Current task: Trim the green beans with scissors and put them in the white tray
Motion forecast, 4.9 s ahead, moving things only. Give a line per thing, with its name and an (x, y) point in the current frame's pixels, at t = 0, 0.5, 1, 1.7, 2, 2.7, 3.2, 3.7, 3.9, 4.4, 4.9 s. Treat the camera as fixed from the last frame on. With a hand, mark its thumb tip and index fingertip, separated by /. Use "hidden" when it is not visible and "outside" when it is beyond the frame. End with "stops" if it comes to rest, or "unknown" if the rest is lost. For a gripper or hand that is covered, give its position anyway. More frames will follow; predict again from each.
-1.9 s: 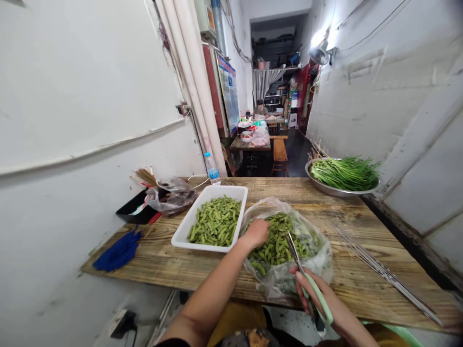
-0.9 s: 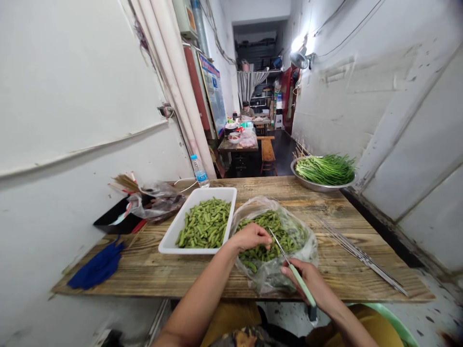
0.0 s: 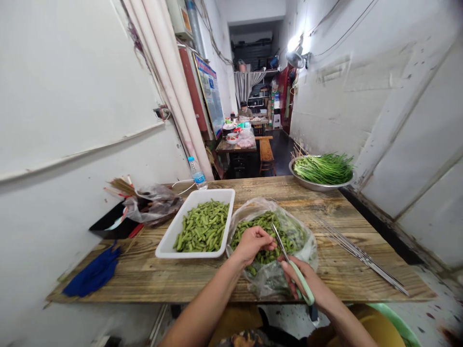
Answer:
green bean pod: (273, 242) (227, 220) hidden hidden hidden hidden hidden hidden hidden hidden hidden
green bean pod: hidden hidden (252, 236) (270, 240) (269, 243) (270, 242) hidden hidden hidden hidden hidden
green bean pod: hidden hidden hidden hidden hidden hidden (257, 223) (262, 230) (268, 234) (264, 235) (271, 239)
left hand: (275, 238)/(268, 238) (238, 221)/(236, 223) (254, 236)/(251, 238) (273, 243)/(272, 243) (274, 246)/(271, 246) (271, 237)/(263, 240) (257, 228)/(257, 228) (265, 232)/(265, 233) (270, 239)/(271, 238) (270, 234)/(267, 234) (273, 233)/(267, 234)
right hand: (281, 261)/(278, 263) (278, 266)/(276, 268) (285, 272)/(281, 270) (282, 266)/(278, 266) (280, 267)/(280, 271) (279, 264)/(281, 276) (289, 264)/(283, 265) (283, 265)/(280, 267) (279, 267)/(278, 267) (282, 266)/(282, 269) (284, 260)/(285, 274)

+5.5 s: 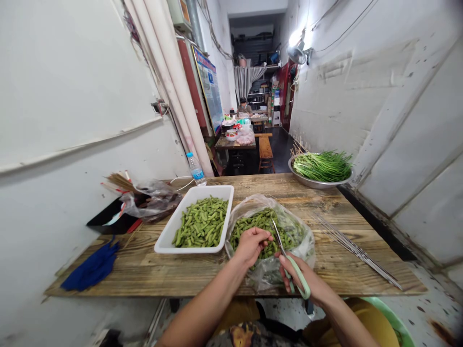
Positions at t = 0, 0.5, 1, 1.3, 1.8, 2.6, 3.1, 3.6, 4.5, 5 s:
green bean pod: (269, 240) (212, 208) hidden hidden hidden hidden hidden hidden hidden hidden
green bean pod: hidden hidden (248, 223) (254, 224) (267, 236) (264, 230) (253, 228) hidden hidden hidden
green bean pod: hidden hidden hidden hidden hidden hidden hidden (255, 233) (265, 232) (265, 232)
left hand: (271, 233)/(266, 236) (219, 210)/(217, 205) (251, 227)/(251, 229) (258, 220)/(259, 221) (273, 232)/(270, 236) (267, 231)/(267, 230) (257, 224)/(255, 225) (257, 235)/(256, 235) (272, 237)/(266, 235) (270, 230)/(265, 230)
right hand: (279, 256)/(280, 267) (281, 261)/(278, 264) (281, 265)/(277, 267) (280, 261)/(277, 263) (275, 263)/(275, 263) (278, 268)/(276, 255) (278, 266)/(278, 260) (283, 263)/(279, 261) (276, 263)/(276, 264) (279, 261)/(275, 255)

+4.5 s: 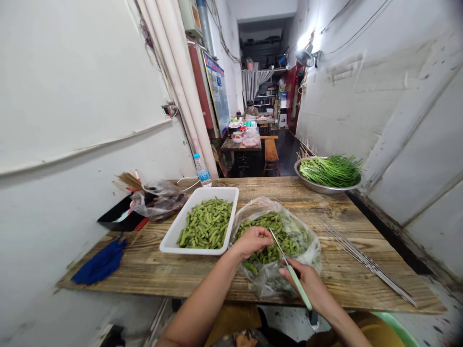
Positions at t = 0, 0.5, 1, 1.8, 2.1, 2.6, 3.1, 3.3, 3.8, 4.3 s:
scissors with mint-green handles: (289, 267) (292, 267) (293, 270) (299, 272) (294, 269) (293, 268) (291, 273) (290, 273) (304, 275) (298, 272)
green bean pod: hidden hidden hidden (268, 230) (269, 235) (271, 241) (275, 246) (271, 247) hidden hidden
left hand: (277, 242)/(270, 240) (275, 235)/(270, 235) (267, 236)/(262, 239) (271, 238)/(273, 228) (274, 238)/(273, 238) (274, 237)/(268, 234) (279, 241)/(274, 243) (274, 239)/(269, 241) (278, 243)/(277, 242) (277, 237)/(275, 242)
right hand: (280, 270)/(280, 271) (283, 268)/(279, 261) (281, 269)/(282, 273) (292, 270)/(288, 271) (286, 269)/(282, 269) (284, 268)/(280, 266) (283, 271)/(279, 272) (280, 272)/(281, 280) (298, 272)/(293, 272) (289, 270)/(286, 270)

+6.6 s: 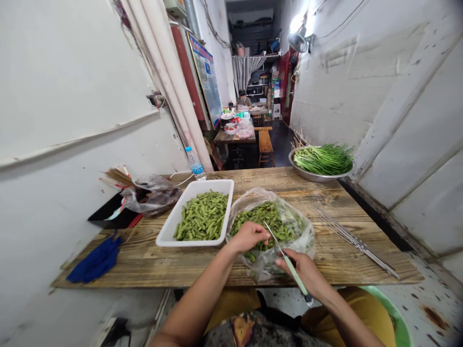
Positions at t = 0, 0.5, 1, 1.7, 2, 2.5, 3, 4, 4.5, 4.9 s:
scissors with mint-green handles: (285, 257) (299, 254) (294, 259) (285, 262) (289, 260) (286, 260) (292, 259) (288, 253) stops
green bean pod: (268, 237) (229, 209) hidden hidden hidden hidden hidden hidden hidden hidden
green bean pod: hidden hidden (255, 240) (267, 238) (260, 230) (271, 239) hidden hidden hidden hidden
green bean pod: hidden hidden hidden hidden hidden hidden (256, 227) (265, 225) (268, 224) (263, 226)
left hand: (272, 236)/(270, 244) (235, 213)/(236, 209) (258, 239)/(255, 240) (272, 236)/(268, 237) (266, 226)/(262, 227) (272, 231)/(267, 235) (257, 228)/(257, 228) (267, 225)/(270, 226) (266, 227)/(268, 230) (266, 220)/(262, 221)
right hand: (277, 262)/(277, 260) (293, 253)/(287, 253) (285, 261)/(283, 259) (275, 265)/(277, 269) (281, 260)/(277, 260) (278, 260)/(279, 268) (285, 259)/(281, 257) (279, 255)/(276, 254) (275, 255)/(279, 262) (282, 253)/(280, 265)

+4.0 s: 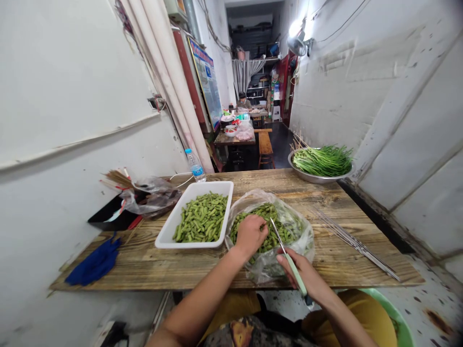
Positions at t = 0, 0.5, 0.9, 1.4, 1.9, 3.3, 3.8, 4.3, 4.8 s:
scissors with mint-green handles: (287, 254) (285, 255) (287, 257) (287, 253) (287, 253) (297, 267) (298, 268) (292, 257) (286, 258)
green bean pod: (264, 227) (267, 226) (261, 228) (269, 235) (266, 234) hidden hidden hidden hidden
green bean pod: hidden hidden hidden hidden hidden hidden (252, 221) (270, 227) (266, 227)
left hand: (266, 226)/(268, 228) (265, 228)/(267, 232) (265, 221)/(261, 223) (271, 230)/(265, 229) (267, 230)/(263, 230) (214, 205)/(214, 196) (255, 227)/(259, 224) (273, 229)/(273, 229) (269, 227)/(268, 225)
right hand: (277, 257)/(275, 256) (274, 256)/(278, 263) (281, 254)/(278, 267) (279, 251)/(280, 262) (281, 249)/(282, 265) (288, 271)/(286, 262) (289, 272)/(286, 264) (284, 263)/(284, 251) (279, 263)/(280, 262)

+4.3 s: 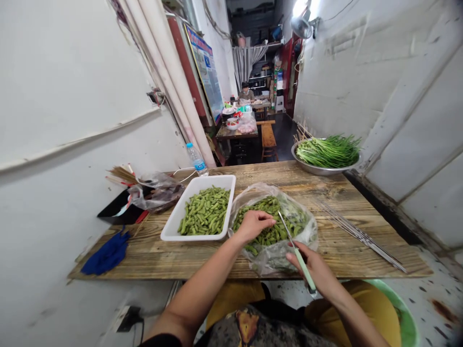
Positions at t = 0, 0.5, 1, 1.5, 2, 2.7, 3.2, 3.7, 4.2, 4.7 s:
scissors with mint-green handles: (295, 250) (289, 251) (289, 252) (288, 256) (290, 254) (292, 252) (289, 248) (292, 249) (292, 249) (304, 250)
green bean pod: (273, 220) (269, 220) (269, 224) (273, 233) hidden hidden hidden hidden hidden hidden
green bean pod: hidden hidden hidden hidden (257, 210) (265, 214) (272, 220) (271, 221) (269, 224) hidden
left hand: (275, 222)/(275, 222) (272, 220)/(271, 218) (272, 226)/(268, 233) (276, 235)/(271, 242) (261, 216)/(262, 214) (270, 213)/(268, 213) (276, 218)/(271, 220) (275, 221)/(273, 220) (273, 223)/(272, 223) (262, 209)/(262, 210)
right hand: (287, 255)/(287, 244) (282, 255)/(283, 254) (283, 258)/(282, 243) (281, 260)/(278, 253) unknown

